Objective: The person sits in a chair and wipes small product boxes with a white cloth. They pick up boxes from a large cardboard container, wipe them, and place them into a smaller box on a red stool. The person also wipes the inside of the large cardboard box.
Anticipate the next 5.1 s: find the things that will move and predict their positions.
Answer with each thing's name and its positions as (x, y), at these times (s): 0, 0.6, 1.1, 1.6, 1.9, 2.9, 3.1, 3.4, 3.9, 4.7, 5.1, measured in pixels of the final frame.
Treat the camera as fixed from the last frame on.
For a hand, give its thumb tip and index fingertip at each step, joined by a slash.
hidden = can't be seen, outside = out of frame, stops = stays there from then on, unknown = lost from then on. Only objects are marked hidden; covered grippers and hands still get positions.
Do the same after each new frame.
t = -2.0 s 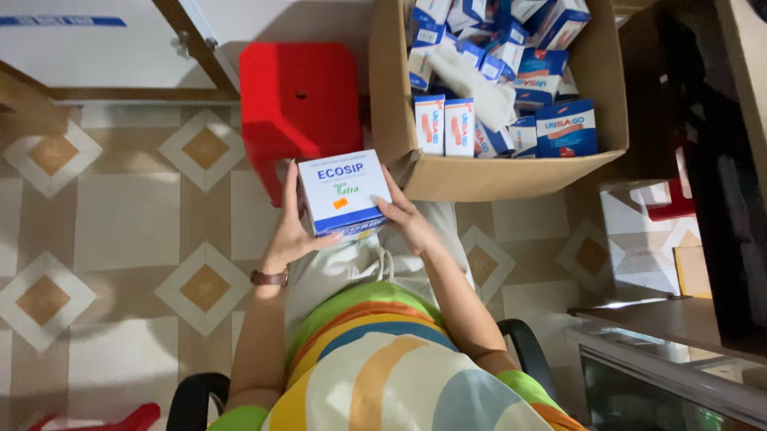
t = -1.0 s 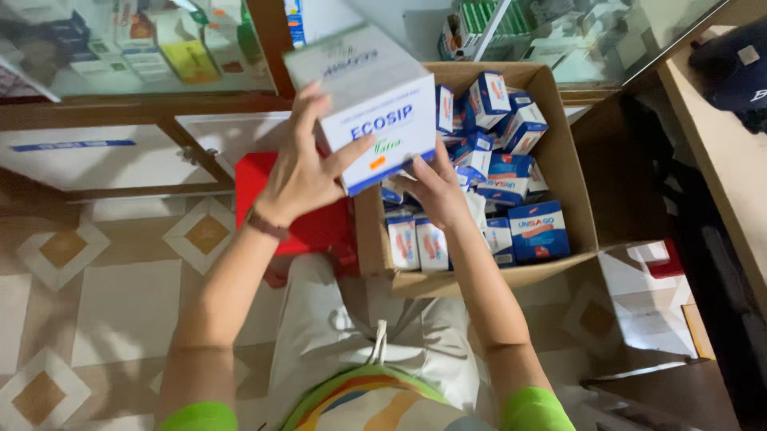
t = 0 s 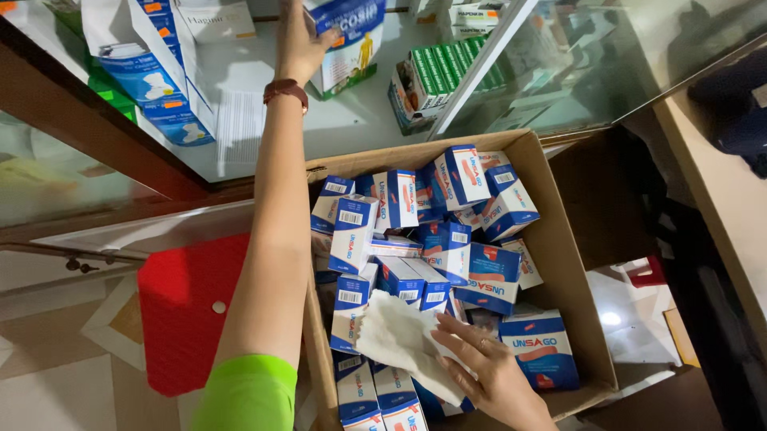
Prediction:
white and blue ECOSIP box: (345, 36) (432, 12) hidden hidden hidden hidden hidden hidden hidden hidden hidden
large cardboard box of products: (449, 281) (449, 281) (449, 281) (440, 239) (444, 240) (441, 249) stops
white cloth: (405, 341) (405, 341) (405, 341) (391, 276) (397, 302) (395, 303) (392, 302) (389, 307) (387, 312) (389, 322) (399, 360)
left hand: (337, 31)/outside (396, 29)/outside (366, 94)/(360, 43) (354, 238)/(345, 211) (341, 242)/(345, 212) (339, 245)/(340, 219) (340, 243)/(339, 218) (339, 238)/(338, 214) (341, 243)/(340, 216) (341, 240)/(339, 216) (334, 239)/(339, 215)
right hand: (443, 364)/(437, 331) (434, 349)/(431, 318) (432, 289)/(429, 269) (396, 271)/(406, 233) (391, 288)/(394, 247) (393, 274)/(408, 242) (390, 274)/(406, 243) (388, 273)/(405, 241) (390, 274)/(405, 245) (389, 274)/(404, 244) (417, 272)/(424, 246)

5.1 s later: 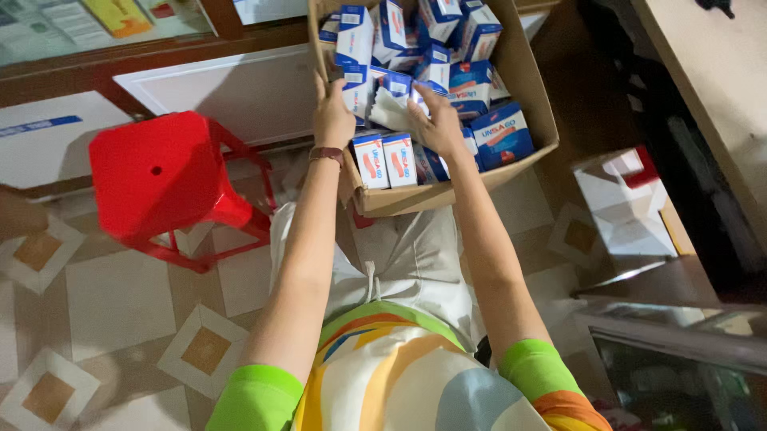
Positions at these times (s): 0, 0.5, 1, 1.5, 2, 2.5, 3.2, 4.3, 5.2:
large cardboard box of products: (431, 93) (427, 114) (428, 157) (424, 149) (423, 154) (451, 103) (462, 69) (452, 86) (449, 107)
white cloth: (393, 111) (435, 122) (435, 122) (435, 122) (435, 122) (435, 122) (451, 16) (477, 50) (449, 59)
black chair with armrests: (483, 351) (483, 351) (491, 338) (497, 328) (503, 319) (512, 284) (519, 140) stops
left hand: (342, 106)/(345, 81) (353, 118)/(347, 82) (320, 138)/(297, 78) (309, 147)/(286, 98) (317, 143)/(300, 91) (350, 73)/(333, 23) (383, 39)/(382, 6) (429, 161)/(463, 144) (390, 141)/(365, 100)
right hand: (411, 103)/(417, 84) (495, 304)/(503, 294) (476, 334)/(480, 336) (472, 328)/(474, 333) (469, 333)/(471, 339) (481, 304)/(481, 302) (463, 115)/(459, 76) (479, 96)/(488, 70) (550, 121)/(582, 104)

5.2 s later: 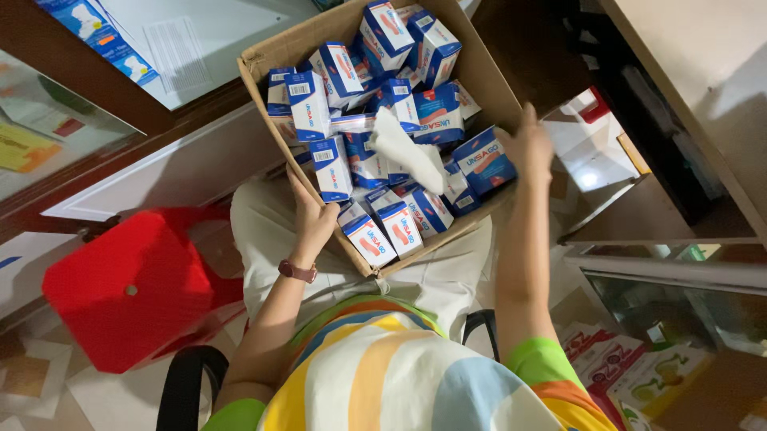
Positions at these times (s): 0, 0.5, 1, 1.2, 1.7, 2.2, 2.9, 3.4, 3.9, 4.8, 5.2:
large cardboard box of products: (386, 132) (402, 146) (425, 137) (419, 129) (417, 124) (411, 123) (408, 119) (405, 116) (399, 123) stops
white cloth: (407, 151) (407, 151) (407, 151) (407, 151) (407, 151) (407, 151) (407, 151) (407, 151) (337, 81) outside outside
left hand: (330, 202)/(288, 162) (312, 194)/(288, 142) (331, 74)/(351, 32) (330, 44)/(347, 24) (315, 58)/(329, 39) (276, 64)/(267, 30) (296, 157)/(255, 88) (303, 140)/(282, 90) (311, 139)/(289, 96) (301, 83)/(331, 71) (297, 86)/(316, 66)
right hand: (499, 127)/(528, 103) (514, 223)/(531, 228) (449, 267)/(446, 276) (404, 251)/(397, 270) (392, 260)/(385, 285) (481, 214)/(476, 208) (518, 181)/(531, 154) (440, 154)/(451, 123) (351, 142)/(359, 97) (376, 109)/(385, 95) (358, 119)/(377, 97)

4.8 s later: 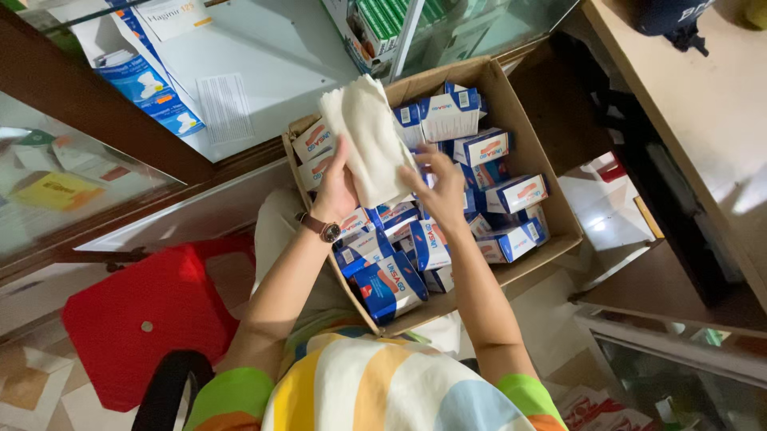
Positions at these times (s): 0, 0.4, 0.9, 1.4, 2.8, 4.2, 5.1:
white cloth: (369, 140) (359, 142) (358, 147) (352, 166) (333, 184) (346, 189) (344, 187)
left hand: (340, 139)/(367, 127) (336, 143)/(354, 122) (351, 167)/(357, 148) (338, 159)/(357, 141) (300, 185)/(296, 168) (297, 188)/(291, 182) (283, 202)/(261, 191)
right hand: (408, 167)/(416, 154) (389, 174)/(409, 156) (343, 219)/(345, 210) (429, 211)/(402, 163) (407, 167)/(412, 142) (423, 157)/(430, 153) (430, 176)/(443, 170)

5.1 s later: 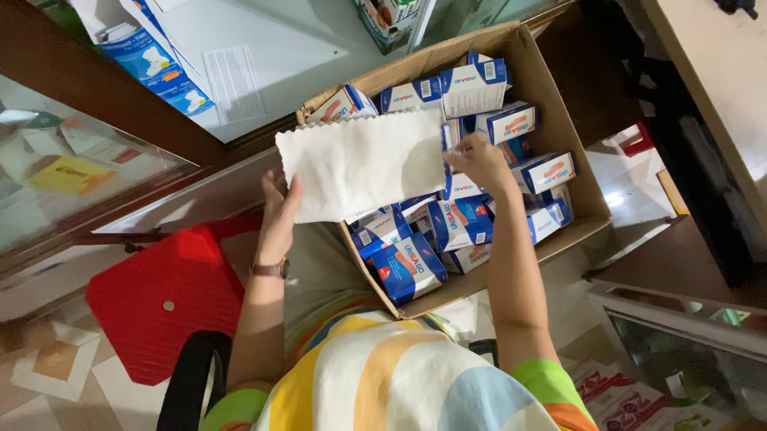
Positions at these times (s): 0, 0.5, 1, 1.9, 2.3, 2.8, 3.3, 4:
white cloth: (362, 164) (362, 160) (349, 170) (358, 177) (361, 170) (315, 176) (310, 177) (340, 174)
left hand: (296, 180)/(272, 169) (309, 191)/(292, 166) (282, 190)/(275, 181) (282, 234)/(299, 205) (324, 197)/(320, 175) (293, 199)/(308, 167) (286, 204)/(303, 170) (332, 197)/(337, 172)
right hand: (447, 155)/(460, 148) (446, 172)/(455, 174) (444, 173)/(438, 174) (415, 184)/(404, 177) (416, 191)/(413, 181) (373, 205)/(350, 173) (359, 204)/(331, 172) (358, 221)/(344, 210)

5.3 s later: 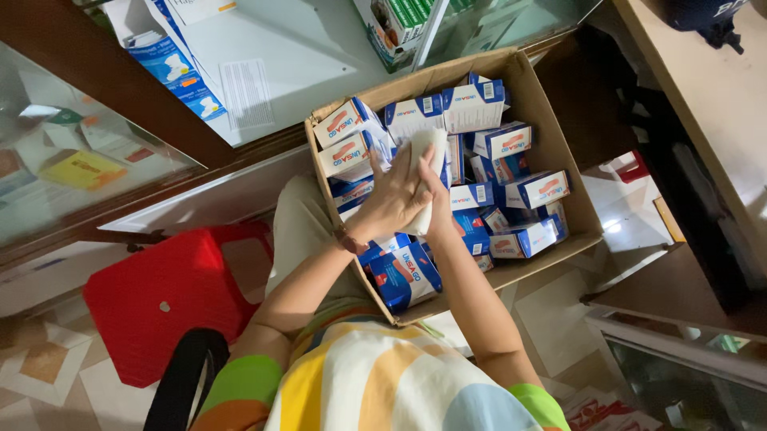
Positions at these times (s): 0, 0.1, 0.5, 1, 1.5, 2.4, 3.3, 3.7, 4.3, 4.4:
white cloth: (425, 168) (422, 172) (448, 154) (452, 152) (456, 146) (489, 162) (448, 143) (461, 145) (445, 144) (423, 150)
small blue and white UNSAGO box: (349, 156) (349, 156) (363, 156) (420, 151) (443, 127) (464, 140) (437, 121) (449, 126) (440, 135) (441, 121)
left hand: (434, 191)/(430, 144) (418, 181)/(414, 143) (356, 181)/(345, 140) (402, 149)/(400, 130) (414, 175)/(430, 126) (431, 199)/(431, 114) (385, 120)/(405, 102) (415, 132)/(407, 117) (396, 127)/(412, 108) (393, 131)/(403, 104)
right hand: (427, 163)/(409, 151) (426, 157)/(404, 149) (464, 139)/(438, 133) (440, 159)/(460, 129) (433, 171)/(470, 135) (478, 179)/(490, 148) (412, 172)/(444, 130) (416, 176)/(458, 130) (429, 172)/(449, 139) (413, 180)/(423, 145)

